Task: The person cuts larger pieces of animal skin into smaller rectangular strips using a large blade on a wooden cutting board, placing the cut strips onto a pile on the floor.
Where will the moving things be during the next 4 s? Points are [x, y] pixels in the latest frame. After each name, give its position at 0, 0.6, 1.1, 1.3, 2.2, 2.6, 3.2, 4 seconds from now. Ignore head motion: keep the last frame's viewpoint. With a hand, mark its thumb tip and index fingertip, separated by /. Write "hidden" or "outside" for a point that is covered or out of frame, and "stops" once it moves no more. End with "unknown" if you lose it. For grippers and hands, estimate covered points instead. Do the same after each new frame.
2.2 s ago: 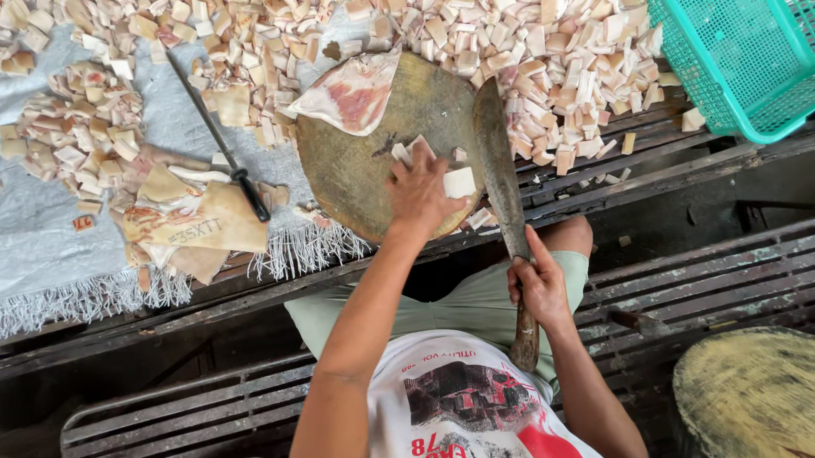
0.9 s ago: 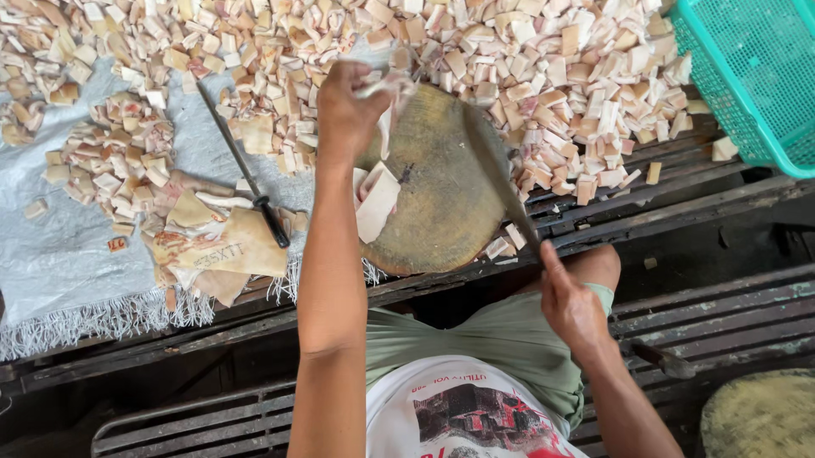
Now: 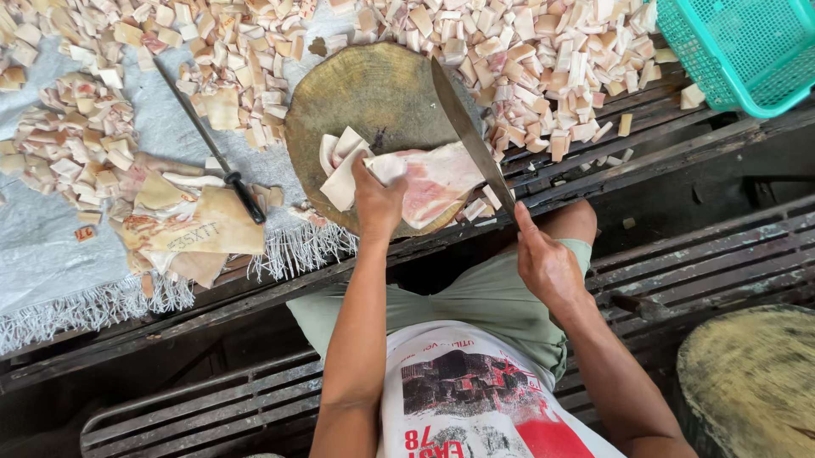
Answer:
large machete with wooden handle: [490, 172] [593, 156] [503, 164] [527, 150] [529, 169] [529, 185] [500, 175] [492, 158]
pink and white slab of skin: [427, 179] [425, 180] [423, 185] [422, 187] [377, 182] stops
short pale pink strip of skin: hidden hidden [463, 166] [463, 166] [473, 155] [467, 156] [441, 150] [458, 157]
left hand: [404, 176]/[360, 151] [399, 185]/[357, 151] [399, 190]/[359, 157] [399, 190]/[357, 156] [443, 159]/[468, 124] [443, 173]/[445, 150] [436, 170]/[429, 160] [446, 181]/[443, 165]
right hand: [520, 239]/[520, 203] [569, 244]/[600, 218] [522, 226]/[524, 192] [554, 239]/[569, 206] [540, 235]/[553, 195] [540, 243]/[549, 206] [526, 237]/[527, 200] [519, 225]/[521, 185]

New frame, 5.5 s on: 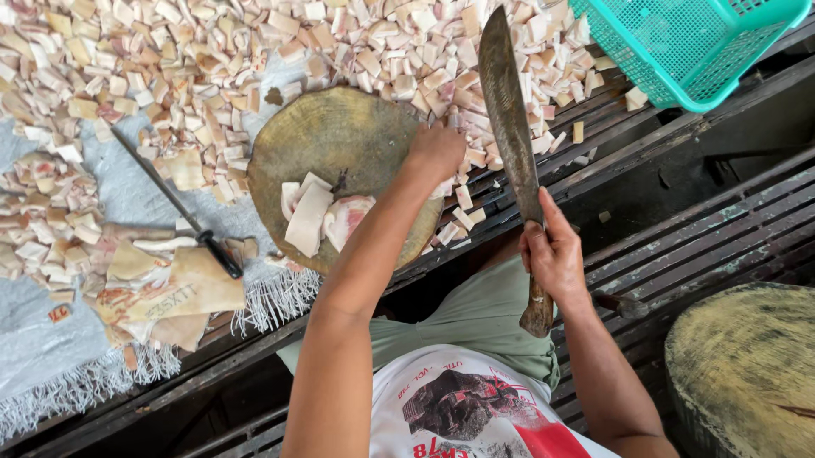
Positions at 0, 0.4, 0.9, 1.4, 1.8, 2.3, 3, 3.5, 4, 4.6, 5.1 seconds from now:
large machete with wooden handle: [520, 172] [528, 174] [449, 213] [490, 160] [452, 188] [442, 199] [459, 200] [476, 174] [461, 197] [505, 163] [451, 192]
pink and white slab of skin: [346, 219] [346, 219] [346, 219] [346, 219] [346, 219] [346, 219] [346, 219] [369, 222] [409, 197] [408, 198] [400, 205]
short pale pink strip of skin: hidden hidden [399, 165] [428, 186] [423, 187] [418, 197] hidden hidden hidden hidden hidden
left hand: [455, 150]/[454, 151] [456, 148]/[459, 139] [397, 179]/[394, 165] [417, 209]/[416, 191] [415, 209]/[414, 195] [412, 210]/[409, 199] [410, 219]/[407, 208] [366, 228]/[323, 217] [394, 201]/[381, 193] [396, 209]/[374, 198] [392, 216]/[377, 205]
right hand: [530, 225]/[543, 188] [537, 227]/[550, 190] [490, 269]/[485, 233] [522, 240]/[528, 208] [490, 251]/[485, 215] [489, 259]/[478, 222] [495, 266]/[493, 226] [506, 240]/[507, 205] [491, 260]/[492, 222] [528, 260]/[549, 239] [487, 255]/[483, 218]

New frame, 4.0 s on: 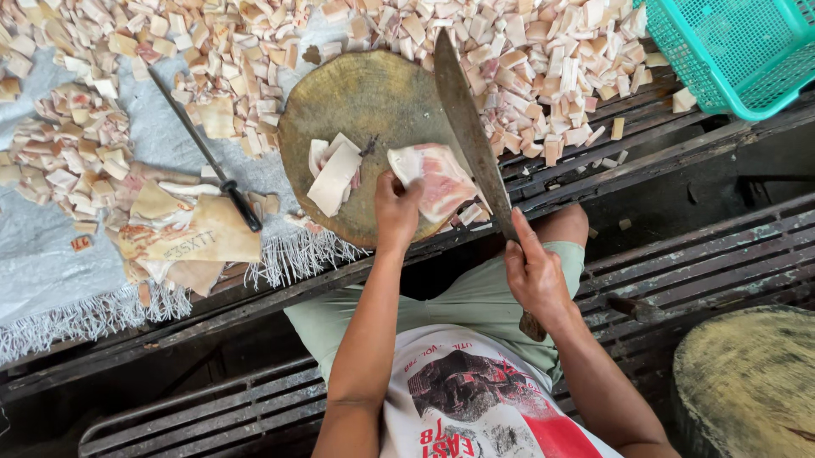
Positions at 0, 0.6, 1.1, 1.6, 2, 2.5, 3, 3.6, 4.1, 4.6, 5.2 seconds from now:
large machete with wooden handle: [490, 182] [548, 148] [481, 175] [440, 197] [559, 144] [435, 176] [469, 190] [478, 178] [450, 179] [492, 239] [519, 204]
pink and white slab of skin: [433, 178] [423, 182] [410, 193] [391, 199] [390, 199] [408, 211] hidden hidden hidden hidden hidden
wide white strip of skin: [334, 177] [334, 177] [334, 177] [334, 177] [334, 177] [334, 177] [334, 177] [334, 177] [334, 177] [285, 169] [258, 173]
pink meaty strip of skin: hidden hidden hidden hidden hidden hidden hidden [425, 135] [400, 157] [373, 155] [339, 154]
left hand: [420, 179]/[407, 170] [420, 188]/[399, 173] [415, 194]/[402, 181] [409, 195]/[387, 178] [405, 192]/[374, 172] [427, 193]/[415, 174] [405, 176]/[386, 145] [437, 152]/[409, 118] [415, 168]/[387, 139] [376, 151]/[353, 133] [446, 164]/[438, 139]
right hand: [512, 248]/[518, 211] [556, 250]/[584, 229] [508, 243]/[510, 205] [489, 260]/[478, 223] [515, 257]/[516, 225] [472, 234]/[462, 194] [483, 229]/[488, 194] [489, 224]/[493, 196] [488, 250]/[487, 213] [512, 293]/[520, 254] [529, 262]/[543, 226]

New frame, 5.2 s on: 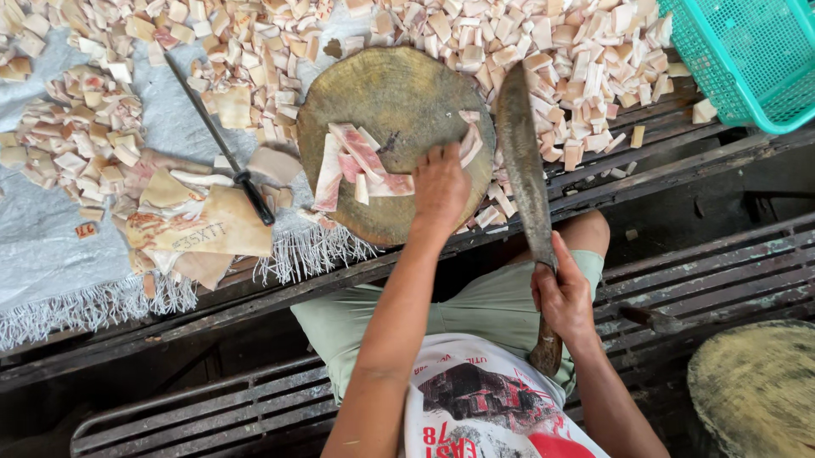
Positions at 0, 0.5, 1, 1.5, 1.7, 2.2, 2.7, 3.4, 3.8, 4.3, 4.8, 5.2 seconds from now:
large machete with wooden handle: [532, 210] [577, 154] [529, 159] [523, 158] [507, 167] [495, 175] [466, 207] [350, 174] [422, 208] [504, 168] [547, 158] [539, 143]
wide white strip of skin: [274, 164] [274, 164] [274, 164] [274, 164] [274, 164] [274, 164] [274, 164] [289, 157] [237, 147] [452, 189] stops
narrow pale pink strip of skin: [470, 145] [446, 182] [449, 184] [450, 184] [452, 182] [445, 186] hidden hidden hidden hidden hidden hidden
left hand: [460, 167]/[454, 141] [414, 214]/[430, 186] [418, 210]/[433, 189] [419, 207]/[434, 190] [421, 205]/[438, 188] [428, 200]/[427, 190] [355, 191]/[354, 168] [314, 157]/[294, 169] [255, 165]/[240, 153] [435, 215]/[439, 189] [424, 217]/[421, 187] [412, 220]/[424, 197]
right hand: [541, 269]/[556, 233] [574, 250]/[601, 222] [557, 257]/[572, 225] [555, 254]/[564, 217] [528, 254]/[525, 224] [528, 249]/[542, 251] [511, 282]/[509, 242] [392, 224]/[385, 189] [461, 271]/[458, 234] [523, 237]/[530, 196] [554, 256]/[566, 232] [567, 241]/[582, 207]

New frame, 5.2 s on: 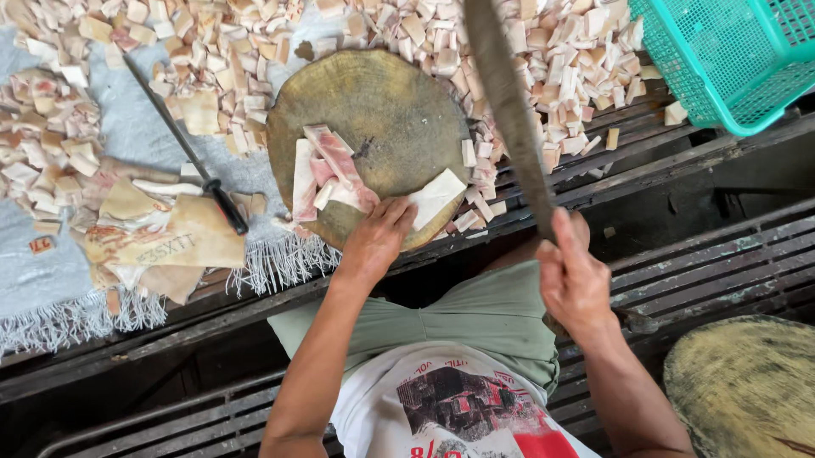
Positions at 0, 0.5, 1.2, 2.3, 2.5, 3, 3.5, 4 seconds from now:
large machete with wooden handle: [522, 153] [508, 163] [491, 170] [457, 221] [499, 169] [460, 210] [506, 178] [478, 179]
pink meaty strip of skin: [337, 160] [337, 160] [337, 160] [333, 152] [329, 148] [354, 163] [441, 186] [436, 190]
left hand: [398, 230]/[409, 207] [402, 225]/[413, 201] [409, 216]/[420, 197] [365, 178]/[325, 160] [352, 168]/[328, 151] [358, 163]/[342, 144] [422, 197]/[418, 186] [415, 199]/[414, 188]
right hand: [552, 249]/[566, 216] [546, 258]/[555, 223] [521, 263]/[523, 228] [513, 289]/[503, 251] [529, 245]/[530, 208] [501, 282]/[499, 243] [533, 252]/[538, 214] [519, 257]/[518, 221]

